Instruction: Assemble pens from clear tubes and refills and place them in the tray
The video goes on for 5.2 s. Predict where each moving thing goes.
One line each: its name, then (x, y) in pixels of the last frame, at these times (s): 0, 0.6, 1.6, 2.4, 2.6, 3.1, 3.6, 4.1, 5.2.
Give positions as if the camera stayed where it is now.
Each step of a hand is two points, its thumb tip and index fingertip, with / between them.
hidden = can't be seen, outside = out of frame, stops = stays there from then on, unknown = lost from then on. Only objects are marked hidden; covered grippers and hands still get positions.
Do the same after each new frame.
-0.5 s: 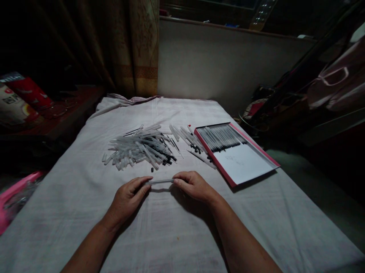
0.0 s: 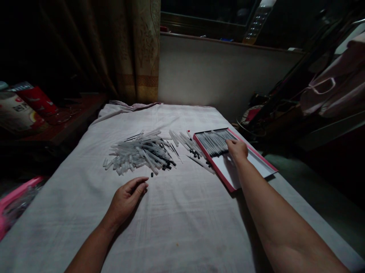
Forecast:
clear pen with black end: (226, 142) (219, 144) hidden hidden hidden hidden hidden hidden hidden
clear pen barrel: hidden hidden (160, 160) (151, 184) (149, 181) (145, 179) (142, 179) (142, 180) (138, 177)
black ink refill: hidden hidden hidden hidden hidden (184, 155) (175, 170) (174, 171) hidden
left hand: (147, 183)/(148, 179) (147, 184)/(148, 181) (145, 185)/(149, 181) (149, 190)/(150, 184) (147, 187)/(149, 182) (141, 183)/(145, 177) (140, 183)/(143, 177) (140, 184)/(144, 178) (137, 181)/(140, 176)
right hand: (227, 140)/(227, 141) (222, 144)/(220, 146) (167, 164)/(167, 165) (175, 169)/(172, 171) (183, 161)/(185, 161) (193, 159)/(191, 158) (190, 164)/(189, 165) (189, 165)/(188, 166) (161, 181)/(154, 177)

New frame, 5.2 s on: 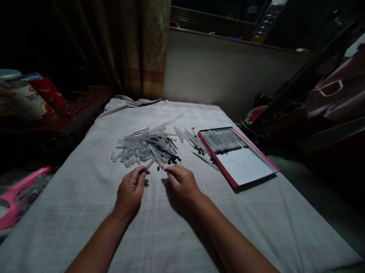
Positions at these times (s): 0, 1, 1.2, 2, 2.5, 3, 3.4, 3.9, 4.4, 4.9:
clear pen barrel: (146, 169) (160, 176) (160, 175) (160, 177) stops
small black end plug: (158, 168) (174, 172) (171, 173) (170, 176) (170, 177) (170, 177) (170, 178) (171, 178) (171, 178) hidden
left hand: (145, 173)/(147, 169) (155, 182)/(158, 176) (156, 181)/(158, 176) (156, 182)/(160, 177) (157, 183)/(159, 178) (156, 183)/(159, 178) (157, 183)/(160, 178) (157, 183)/(160, 179) (157, 184)/(161, 178) (154, 181)/(156, 175)
right hand: (168, 175)/(161, 170) (172, 173)/(174, 169) (169, 177)/(170, 174) (171, 178)/(168, 178) (172, 178)/(170, 180) (171, 181)/(168, 176) (173, 178)/(170, 181) (172, 178)/(170, 183) (172, 178)/(171, 184) (170, 183)/(165, 180)

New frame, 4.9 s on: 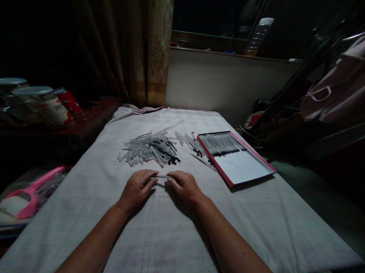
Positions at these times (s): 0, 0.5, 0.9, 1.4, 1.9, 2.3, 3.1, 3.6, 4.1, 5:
clear pen barrel: (160, 176) (176, 171) (174, 174) (170, 178) (172, 180) (170, 183) (185, 165) (225, 143) (222, 144) hidden
clear pen cap: hidden hidden (154, 174) (159, 178) (162, 182) (163, 184) (173, 164) hidden hidden hidden
left hand: (155, 177)/(157, 173) (140, 160)/(142, 159) (153, 177)/(155, 174) (156, 180)/(160, 178) (160, 184)/(161, 184) (160, 187)/(162, 187) (157, 183)/(160, 174) (155, 178)/(154, 186) (155, 175)/(154, 184) (157, 178)/(155, 185)
right hand: (169, 180)/(165, 178) (184, 176)/(179, 174) (184, 175)/(180, 175) (182, 177)/(178, 179) (182, 179)/(179, 181) (179, 184)/(175, 184) (196, 166)/(194, 168) (227, 143)/(226, 143) (224, 145)/(223, 144) (181, 145)/(184, 145)

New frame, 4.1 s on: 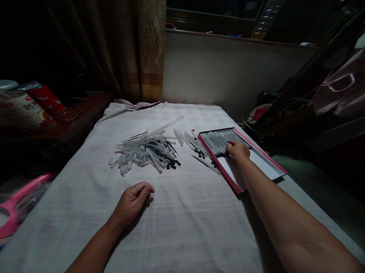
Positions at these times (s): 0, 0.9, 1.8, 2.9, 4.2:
clear pen barrel: hidden (180, 140) (154, 180) (147, 178) (148, 179)
left hand: (152, 186)/(151, 195) (154, 189)/(152, 196) (149, 189)/(152, 180) (143, 184)/(147, 179) (145, 184)/(148, 178)
right hand: (228, 144)/(226, 143) (180, 146)/(183, 145) (162, 172)/(159, 172) (195, 154)/(192, 154) (168, 168)/(169, 166)

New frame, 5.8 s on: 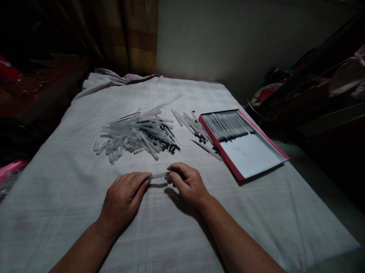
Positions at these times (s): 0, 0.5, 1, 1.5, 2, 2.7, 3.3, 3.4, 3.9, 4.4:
clear pen barrel: (156, 176) (157, 175) (157, 176) (157, 176) (157, 176) (158, 177) (163, 168) (163, 168) (169, 161) (163, 169)
clear pen cap: hidden hidden hidden hidden hidden hidden hidden hidden (140, 158) (143, 169)
left hand: (148, 183)/(152, 176) (149, 183)/(151, 175) (149, 183)/(151, 175) (149, 183)/(151, 175) (149, 183)/(151, 176) (150, 183)/(152, 177) (128, 166)/(130, 160) (131, 160)/(132, 154) (140, 162)/(138, 158) (143, 171)/(143, 168)
right hand: (169, 174)/(167, 175) (170, 176)/(168, 175) (169, 176)/(167, 172) (170, 175)/(167, 174) (170, 176)/(168, 176) (167, 178)/(163, 168) (177, 170)/(171, 167) (176, 170)/(170, 166) (181, 165)/(175, 163) (179, 169)/(172, 169)

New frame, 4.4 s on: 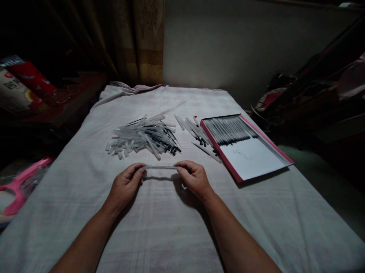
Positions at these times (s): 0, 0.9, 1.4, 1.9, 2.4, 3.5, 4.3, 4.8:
clear pen barrel: (164, 168) (160, 175) (232, 120) (232, 130) (230, 129) hidden hidden hidden
clear pen cap: (146, 167) (150, 175) (222, 113) hidden hidden hidden hidden hidden
clear pen barrel: hidden hidden hidden hidden hidden (197, 149) (155, 171) (161, 166)
left hand: (146, 168)/(146, 167) (150, 176)/(152, 176) (146, 169)/(147, 162) (147, 171)/(149, 166) (147, 170)/(149, 167) (149, 172)/(150, 168) (154, 181)/(160, 169) (149, 174)/(152, 168)
right hand: (178, 168)/(172, 168) (170, 175)/(167, 179) (238, 126)/(236, 127) (235, 130)/(235, 131) (235, 131)/(234, 130) (204, 150)/(204, 149) (155, 176)/(159, 184) (209, 157)/(208, 156)

